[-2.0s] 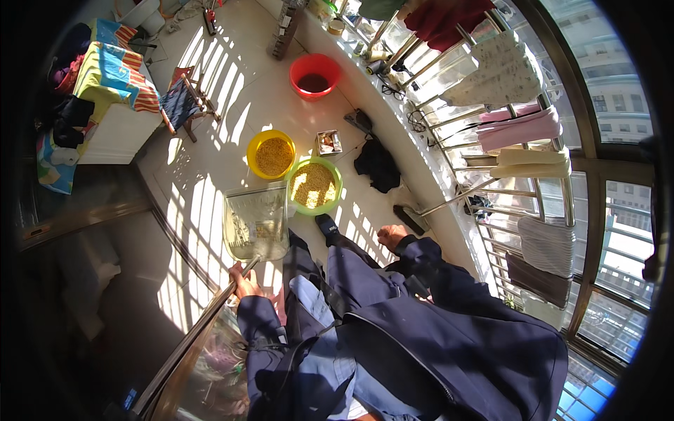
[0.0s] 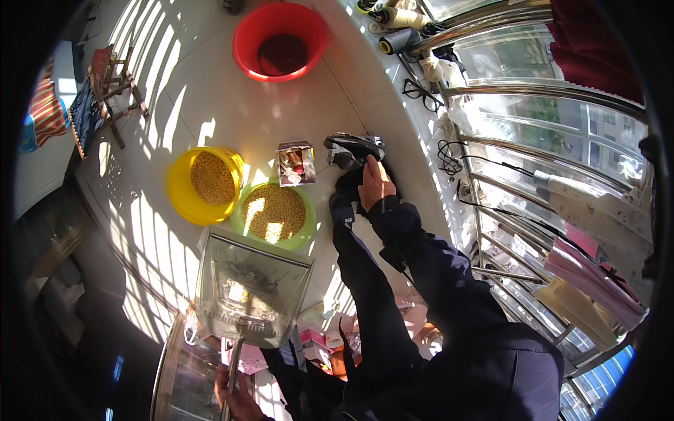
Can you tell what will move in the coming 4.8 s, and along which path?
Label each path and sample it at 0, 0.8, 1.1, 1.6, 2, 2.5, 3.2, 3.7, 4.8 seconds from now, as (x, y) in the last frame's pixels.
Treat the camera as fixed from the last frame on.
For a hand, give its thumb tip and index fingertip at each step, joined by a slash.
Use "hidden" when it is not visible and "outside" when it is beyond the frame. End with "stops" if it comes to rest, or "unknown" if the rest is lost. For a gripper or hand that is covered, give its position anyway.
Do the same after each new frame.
translucent long-handled dustpan: (251, 288) (165, 373) (166, 372) (129, 335) (76, 272) (38, 247) hidden hidden hidden
crumpled dark gray rag: (353, 149) outside outside outside hidden hidden hidden hidden hidden
left hand: (221, 392)/(226, 373) (156, 415)/(158, 396) (157, 413)/(158, 396) (116, 384)/(119, 369) (64, 324)/(68, 311) unknown
right hand: (362, 184)/(368, 162) (341, 416)/outside (332, 416)/outside (320, 418)/(328, 413) (173, 390)/(163, 380) (106, 374)/(96, 365) (62, 231)/(59, 198) (107, 69)/(148, 21) unknown

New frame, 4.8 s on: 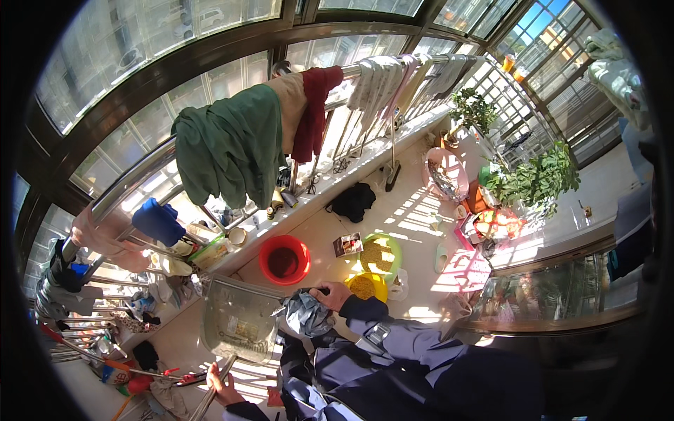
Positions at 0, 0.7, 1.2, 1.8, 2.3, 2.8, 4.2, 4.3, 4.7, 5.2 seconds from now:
translucent long-handled dustpan: (242, 321) (249, 297) (237, 304) (242, 308) (256, 310) (253, 303) (265, 336) (264, 337) (255, 335) (240, 345)
crumpled dark gray rag: (306, 314) (319, 307) (298, 332) hidden hidden (298, 353) (286, 342) (287, 340) (284, 357) hidden
wooden folding stool: (313, 387) (313, 387) (313, 387) (313, 387) (307, 386) (308, 367) stops
left hand: (207, 373)/(211, 365) (203, 338)/(209, 331) (191, 353)/(197, 345) (210, 355)/(213, 351) (227, 352)/(231, 346) (232, 349)/(233, 340) (244, 386)/(238, 375) (243, 385)/(237, 374) (234, 381)/(233, 371) (238, 377)/(237, 367)
right hand: (310, 293)/(315, 292) (327, 296)/(328, 291) (295, 319)/(293, 316) (298, 361)/(301, 355) (325, 387)/(323, 382) (286, 348)/(291, 347) (291, 341)/(287, 334) (291, 340)/(286, 333) (280, 356)/(283, 353) (288, 397)/(289, 389)

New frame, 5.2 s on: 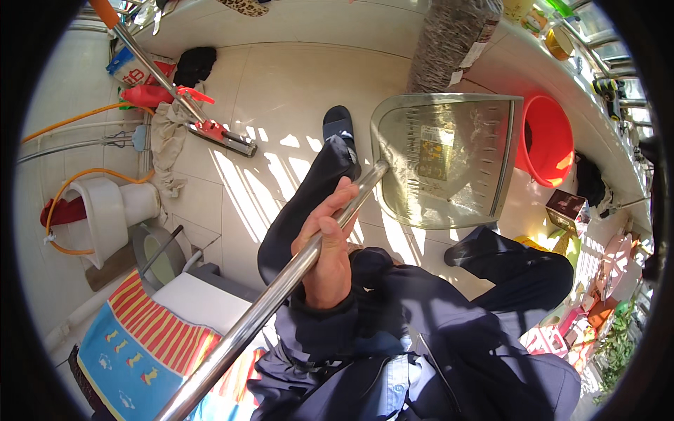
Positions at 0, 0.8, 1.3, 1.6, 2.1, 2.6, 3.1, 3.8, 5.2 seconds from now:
translucent long-handled dustpan: (444, 159) (407, 172) (466, 179) (497, 195) (477, 240) (455, 237) (451, 233) stops
crumpled dark gray rag: hidden hidden (407, 230) (442, 229) (485, 230) (482, 225) (447, 232) (425, 231) (452, 179)
small red woven stool: (317, 280) (317, 280) (401, 215) (407, 230) (451, 205) stops
left hand: (325, 223)/(345, 194) (355, 220)/(369, 195) (360, 225)/(379, 191) (346, 230)/(366, 196) (385, 243)/(391, 230) (402, 220)/(401, 221) (414, 215)/(407, 233) (412, 222)/(409, 229) (416, 227)/(410, 239)
right hand: (317, 288)/(329, 277) (360, 276)/(372, 267) (384, 249)/(394, 241) (417, 225)/(426, 222) (493, 228)/(495, 231) (495, 217)/(503, 215) (455, 235)/(463, 222) (441, 224)/(439, 223) (452, 191)/(457, 187)

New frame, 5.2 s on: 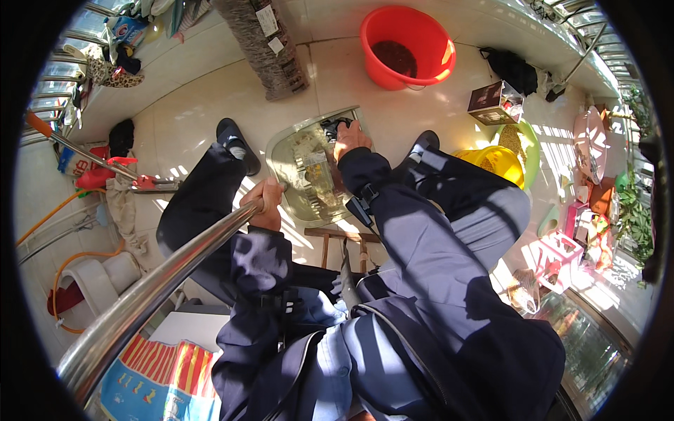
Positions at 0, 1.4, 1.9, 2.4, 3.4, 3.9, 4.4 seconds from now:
translucent long-handled dustpan: (316, 168) (318, 163) (319, 164) (321, 164) (334, 159) stops
crumpled dark gray rag: (333, 128) (305, 149) (297, 164) (297, 161) (280, 166) (286, 162) (288, 174)
left hand: (271, 177)/(280, 192) (272, 185)/(281, 196) (274, 187)/(282, 197) (274, 189)/(282, 197) (264, 189)/(269, 209) (260, 188)/(264, 210) (258, 189)/(264, 209)
right hand: (338, 139)/(343, 133) (311, 154)/(308, 146) (308, 167)/(299, 154) (306, 165)/(298, 151) (278, 161)/(283, 160) (289, 171)/(282, 156) (294, 179)/(292, 171)

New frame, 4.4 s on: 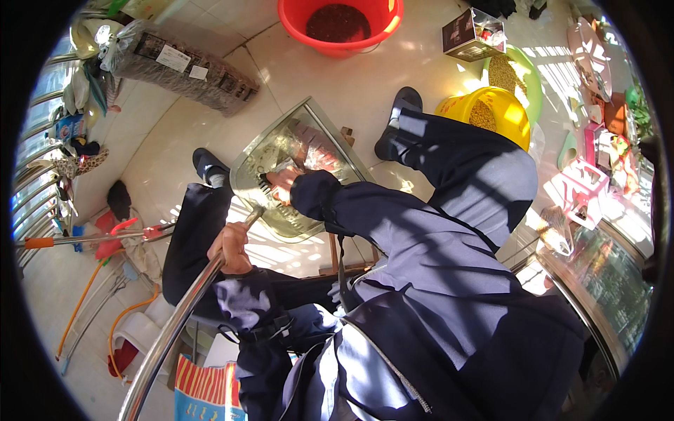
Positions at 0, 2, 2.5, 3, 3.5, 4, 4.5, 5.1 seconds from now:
crumpled dark gray rag: (268, 186) (272, 183) (283, 194) (267, 182) (292, 205) (299, 207) (309, 208) (309, 206)
left hand: (227, 232)/(241, 245) (238, 234)/(252, 243) (237, 233)/(250, 242) (236, 232)/(248, 245) (238, 231)/(251, 243) (243, 230)/(255, 230) (241, 232)/(254, 239) (241, 230)/(252, 248)
right hand: (274, 189)/(271, 181) (280, 188)/(272, 183) (287, 198)/(286, 193) (283, 197)/(281, 195) (300, 206)/(300, 201) (311, 209)/(310, 207) stops

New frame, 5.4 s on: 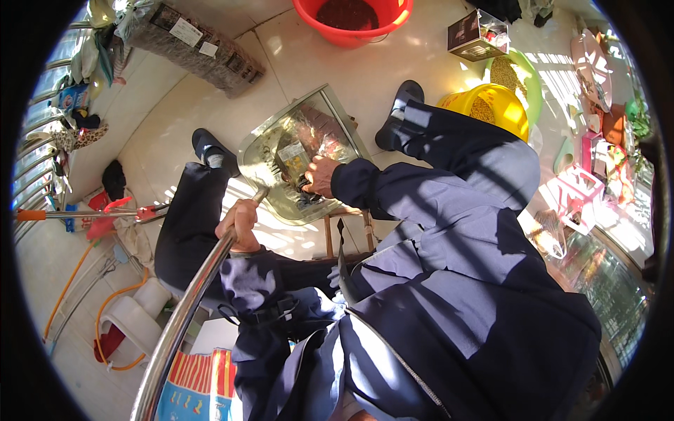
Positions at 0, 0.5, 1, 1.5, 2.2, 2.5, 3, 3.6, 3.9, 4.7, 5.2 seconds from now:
translucent long-handled dustpan: (300, 155) (302, 154) (303, 154) (303, 153) (296, 164) (292, 169) (295, 168) (293, 171) (296, 167) stops
crumpled dark gray rag: (306, 189) (299, 186) (288, 173) (287, 175) (326, 160) (338, 143) (331, 147) (305, 159) (287, 159) (277, 171) (280, 173)
left hand: (240, 205)/(251, 222) (240, 206)/(253, 215) (239, 205)/(252, 218) (240, 205)/(249, 224) (249, 196)/(259, 203) (252, 191)/(261, 198) (255, 183)/(261, 187) (269, 189)/(266, 184) (268, 185)/(265, 182) (262, 185)/(260, 179) (262, 187)/(260, 182)
right hand: (314, 190)/(307, 188) (306, 180)/(301, 177) (300, 179)/(292, 174) (297, 185)/(293, 180) (324, 158)/(333, 150) (335, 141)/(343, 137) (329, 153)/(326, 145) (301, 157)/(299, 153) (296, 127)/(287, 147) (287, 165)/(289, 150) (304, 157)/(306, 148)

